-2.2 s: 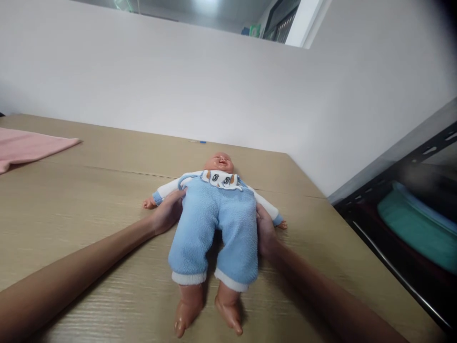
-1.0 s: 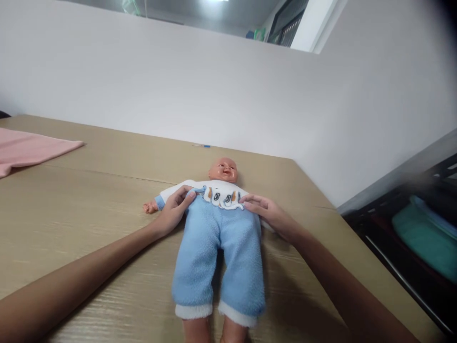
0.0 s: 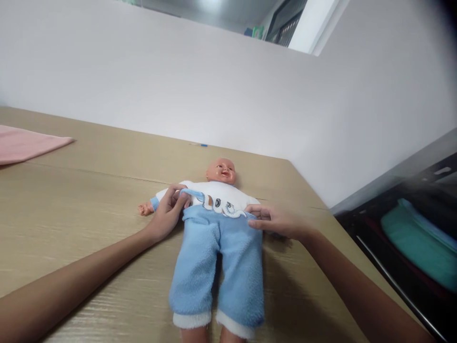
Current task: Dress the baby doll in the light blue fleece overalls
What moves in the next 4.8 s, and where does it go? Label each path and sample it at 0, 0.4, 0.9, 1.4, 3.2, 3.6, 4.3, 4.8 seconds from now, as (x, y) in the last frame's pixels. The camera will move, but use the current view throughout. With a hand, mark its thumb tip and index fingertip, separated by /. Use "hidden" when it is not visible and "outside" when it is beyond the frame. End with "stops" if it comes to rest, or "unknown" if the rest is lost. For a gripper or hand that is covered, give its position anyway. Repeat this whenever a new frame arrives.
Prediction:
light blue fleece overalls: (219, 251) (220, 248) (221, 249) (221, 249) (224, 256) (226, 256) (231, 256) (231, 255)
left hand: (189, 193)/(189, 193) (190, 195)/(190, 194) (192, 195)/(192, 195) (193, 195)/(194, 196) (197, 201)/(193, 200) (198, 201)/(194, 200) (193, 203)/(193, 202) (193, 210)/(195, 208)
right hand: (247, 225)/(244, 223) (256, 218)/(243, 208) (243, 221)/(248, 215) (244, 206)/(236, 202) (249, 239)/(255, 240) (260, 223)/(255, 227) (231, 187)/(227, 180) (181, 197)/(174, 196)

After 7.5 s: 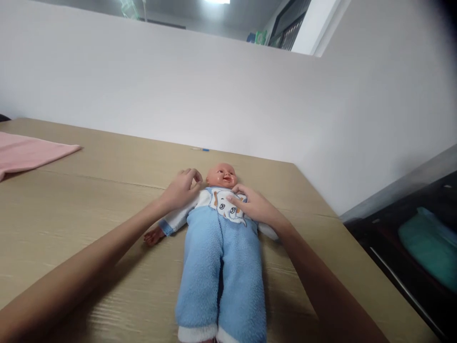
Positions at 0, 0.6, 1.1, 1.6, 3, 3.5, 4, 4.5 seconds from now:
light blue fleece overalls: (222, 255) (222, 256) (220, 255) (215, 257) (216, 259) (216, 259) (215, 258) (214, 261)
left hand: (205, 185)/(201, 185) (190, 215)/(190, 215) (196, 199)/(202, 195) (254, 210)/(249, 204) (249, 204)/(249, 200) (239, 196)/(241, 188) (233, 196)/(236, 191) (235, 198)/(241, 194)
right hand: (228, 196)/(230, 197) (227, 195)/(229, 200) (250, 209)/(253, 200) (281, 239)/(283, 225) (258, 206)/(256, 211) unknown

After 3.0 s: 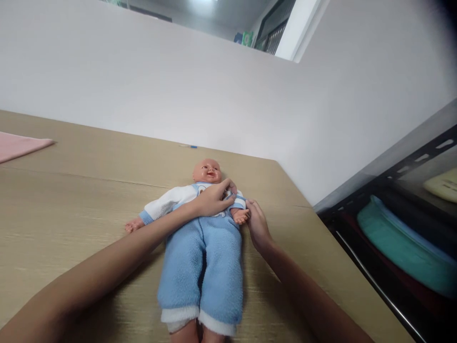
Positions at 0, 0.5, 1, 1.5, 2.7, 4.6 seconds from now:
baby doll in white shirt: (205, 219) (204, 219) (204, 218) (204, 220) (205, 220) (186, 206)
light blue fleece overalls: (204, 250) (204, 249) (203, 249) (201, 252) (201, 251) (179, 247)
left hand: (235, 197)/(235, 193) (226, 189)/(228, 182) (220, 190)/(223, 185) (222, 192)/(227, 188) (237, 213)/(233, 213) unknown

